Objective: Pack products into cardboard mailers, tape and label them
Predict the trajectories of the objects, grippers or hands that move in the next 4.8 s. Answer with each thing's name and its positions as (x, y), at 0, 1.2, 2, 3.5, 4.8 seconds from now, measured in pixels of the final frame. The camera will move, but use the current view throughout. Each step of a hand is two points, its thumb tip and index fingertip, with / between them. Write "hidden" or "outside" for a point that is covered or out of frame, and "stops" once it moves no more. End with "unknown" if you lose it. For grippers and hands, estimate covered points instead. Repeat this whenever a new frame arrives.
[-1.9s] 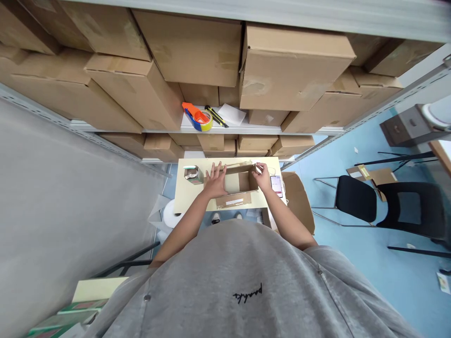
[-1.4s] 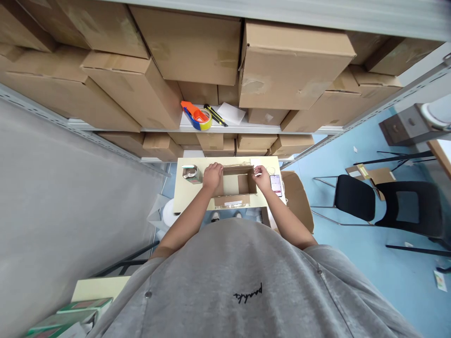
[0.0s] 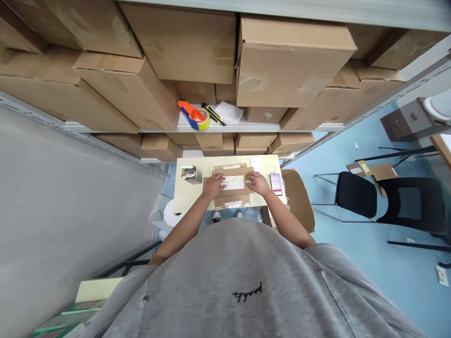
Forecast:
orange and blue tape dispenser: (194, 115) (194, 115) (194, 115) (228, 169) (232, 179)
left hand: (224, 185)/(226, 180) (234, 196)/(227, 177) (208, 135)/(199, 121) (229, 183)/(229, 179) (227, 184)/(225, 179)
right hand: (247, 183)/(243, 179) (240, 185)/(236, 175) (239, 186)/(238, 179) (235, 177)/(236, 168) (239, 182)/(236, 176)

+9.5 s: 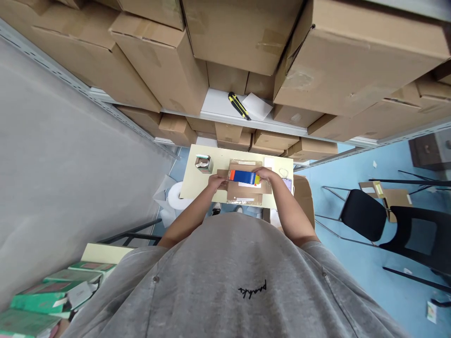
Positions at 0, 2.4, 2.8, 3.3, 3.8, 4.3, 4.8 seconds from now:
orange and blue tape dispenser: (244, 177) (254, 169) (256, 170) (254, 172) (254, 172) (256, 170) (250, 172)
right hand: (252, 179)/(250, 176) (258, 177)/(254, 162) (256, 178)/(253, 161) (254, 180)/(251, 163) (253, 179)/(250, 163) (256, 179)/(253, 162) (252, 179)/(246, 164)

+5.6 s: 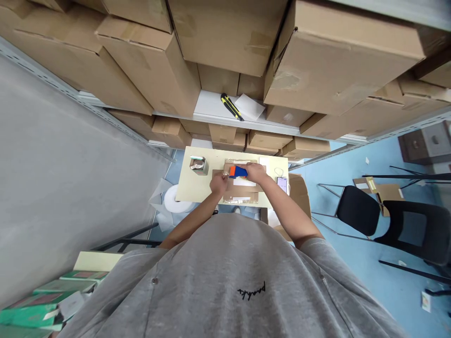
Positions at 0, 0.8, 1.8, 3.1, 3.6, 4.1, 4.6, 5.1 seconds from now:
orange and blue tape dispenser: (240, 172) (240, 174) (247, 175) (253, 176) (254, 176) (256, 177) (260, 177) (264, 175)
left hand: (226, 177)/(225, 181) (226, 177)/(223, 178) (226, 177)/(224, 178) (240, 186)/(238, 168) (239, 192)/(239, 167) (238, 192)/(239, 168) (237, 192)/(240, 168) (246, 192)/(239, 167)
right hand: (245, 177)/(237, 164) (247, 179)/(237, 167) (250, 182)/(245, 169) (258, 179)/(250, 170) (260, 180)/(251, 170) (264, 181)/(255, 170) (266, 181)/(258, 171) (264, 182)/(265, 172)

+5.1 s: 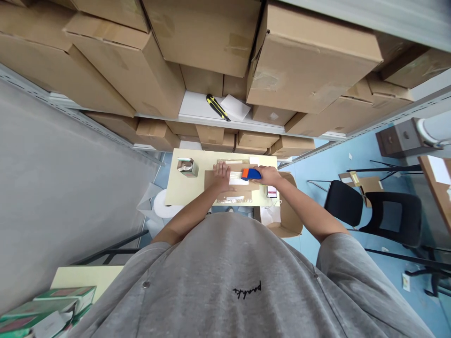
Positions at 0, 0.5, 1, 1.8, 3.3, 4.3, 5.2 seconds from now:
orange and blue tape dispenser: (252, 174) (254, 175) (256, 174) (258, 174) (267, 173) (271, 175) (266, 178)
right hand: (253, 181)/(254, 170) (254, 179)/(254, 169) (257, 180)/(254, 170) (259, 181)/(257, 169) (271, 180)/(266, 166) (271, 181)/(272, 170) (267, 184)/(265, 172)

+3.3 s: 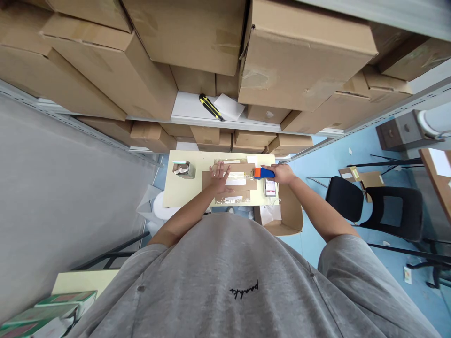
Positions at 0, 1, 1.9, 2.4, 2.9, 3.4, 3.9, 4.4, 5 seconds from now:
orange and blue tape dispenser: (264, 173) (268, 175) (263, 177) (259, 180) (258, 180) (257, 187) (258, 179) (253, 175) (257, 175)
left hand: (234, 192)/(229, 167) (239, 193)/(246, 166) (235, 193)/(243, 167) (235, 195)/(242, 171) (235, 195)/(242, 173) (235, 195)/(242, 173) (227, 184)/(215, 171) unknown
right hand: (268, 180)/(263, 166) (269, 181)/(269, 169) (264, 183)/(262, 171) (262, 184)/(257, 175) (261, 185)/(257, 176) (261, 191)/(257, 185) (259, 185)/(262, 174) (246, 178)/(255, 176) (248, 178)/(259, 174)

